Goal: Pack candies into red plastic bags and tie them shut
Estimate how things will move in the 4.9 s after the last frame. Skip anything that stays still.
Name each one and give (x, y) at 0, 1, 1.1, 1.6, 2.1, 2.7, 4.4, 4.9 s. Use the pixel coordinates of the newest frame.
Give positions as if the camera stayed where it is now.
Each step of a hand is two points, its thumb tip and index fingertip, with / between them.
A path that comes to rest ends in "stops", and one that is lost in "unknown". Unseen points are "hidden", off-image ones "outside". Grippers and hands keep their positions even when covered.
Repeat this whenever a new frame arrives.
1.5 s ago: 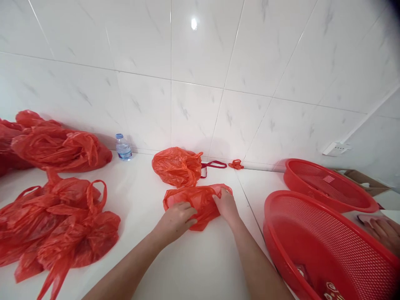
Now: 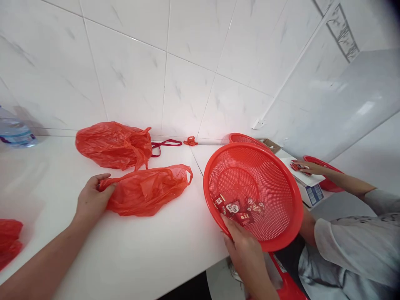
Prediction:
red plastic bag: (146, 191) (147, 194) (147, 194) (147, 195) (149, 195) (138, 202) (145, 197) (145, 196)
red plastic mesh basket: (252, 196) (243, 193) stops
handful of red wrapped candies: (230, 207) (240, 210) (240, 210) (242, 208) (243, 186) (148, 192) (155, 186) (155, 186)
left hand: (117, 183)/(110, 176) (115, 185)/(114, 180) (116, 185)/(115, 180) (115, 185)/(114, 180) (115, 185)/(114, 180) (114, 184)/(115, 185) (119, 183)/(119, 183) (119, 183)/(119, 184)
right hand: (228, 232)/(223, 216) (243, 219)/(238, 194) (242, 219)/(237, 194) (244, 215)/(242, 207) (245, 188)/(243, 187) (153, 194)/(146, 187) unknown

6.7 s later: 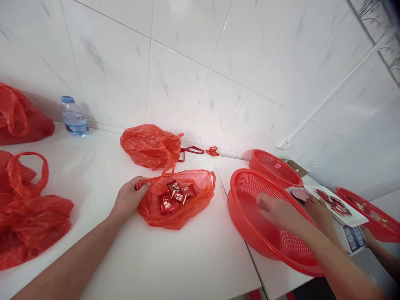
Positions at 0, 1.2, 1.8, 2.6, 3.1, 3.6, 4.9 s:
red plastic bag: (177, 200) (178, 202) (181, 197) (170, 195) (172, 200) (181, 198) (181, 208)
left hand: (151, 183)/(150, 187) (153, 182)/(151, 185) (145, 177)/(140, 156) (114, 163)/(122, 145) (167, 186)/(172, 175) (168, 180)/(171, 176) (168, 182)/(169, 186)
right hand: (262, 205)/(264, 206) (200, 211)/(196, 208) (210, 193)/(219, 173) (209, 209)/(230, 186) (194, 182)/(188, 169) (201, 178)/(196, 178) (194, 183)/(185, 182)

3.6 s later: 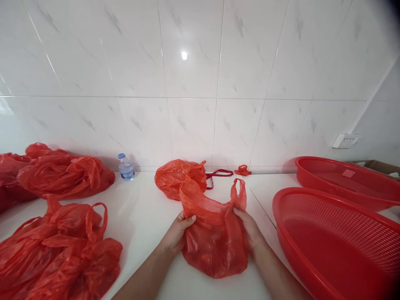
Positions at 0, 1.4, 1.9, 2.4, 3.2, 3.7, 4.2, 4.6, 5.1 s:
red plastic bag: (214, 238) (215, 253) (216, 266) (216, 263) (219, 268) (220, 266) (230, 261) (233, 256) (167, 223)
left hand: (197, 216)/(199, 210) (198, 219)/(200, 223) (215, 232)/(212, 232) (208, 223)/(216, 229) (216, 234)/(220, 226) (208, 235)/(217, 221) (229, 271)/(237, 273) (227, 271)/(227, 236) (154, 231)/(165, 212)
right hand: (233, 208)/(228, 209) (224, 218)/(215, 217) (207, 229)/(205, 233) (211, 234)/(210, 236) (217, 232)/(213, 228) (227, 220)/(223, 215) (235, 215)/(233, 208) (229, 215)/(230, 202) (228, 219)/(228, 208)

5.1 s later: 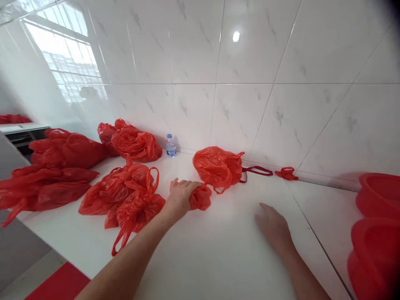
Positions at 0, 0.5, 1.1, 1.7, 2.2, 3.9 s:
red plastic bag: (199, 197) (161, 174) stops
red plastic bag: (217, 167) (217, 167) (217, 167) (217, 167) (217, 170) (251, 216)
left hand: (191, 199)/(201, 187) (158, 216)/(164, 193) (151, 194)/(153, 184) (220, 183)/(228, 166) (213, 184)/(216, 184) (217, 205)/(219, 194)
right hand: (259, 214)/(260, 204) (259, 216)/(259, 209) (259, 215)/(257, 209) (258, 216)/(256, 208) (251, 211)/(249, 195) unknown

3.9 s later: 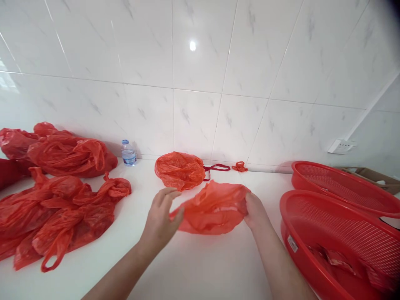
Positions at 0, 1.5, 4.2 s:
red plastic bag: (211, 210) (212, 233) (206, 228)
handful of red candy packets: (338, 260) (338, 260) (308, 211)
left hand: (180, 209)/(181, 197) (197, 239)/(202, 231) (182, 214)/(181, 204)

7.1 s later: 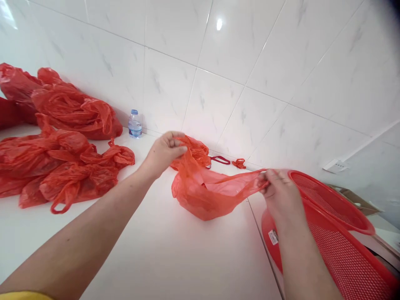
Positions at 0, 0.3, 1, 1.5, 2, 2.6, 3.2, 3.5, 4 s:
red plastic bag: (209, 192) (211, 193) (201, 202) (200, 193) (203, 192) (202, 197) (202, 203) stops
left hand: (189, 149)/(186, 137) (202, 139)/(199, 123) (198, 187)/(200, 186) (188, 172)/(189, 171) (193, 174)/(196, 171) (192, 177)/(198, 178) (194, 182)/(189, 187) (195, 180)/(190, 188) (209, 197)/(205, 177)
right hand: (266, 171)/(265, 176) (278, 168)/(272, 168) (214, 188)/(212, 181) (215, 179)/(212, 178) (223, 179)/(211, 176) (216, 183)/(213, 184) (218, 181)/(212, 188) (212, 180)/(200, 180) (209, 179)/(206, 188)

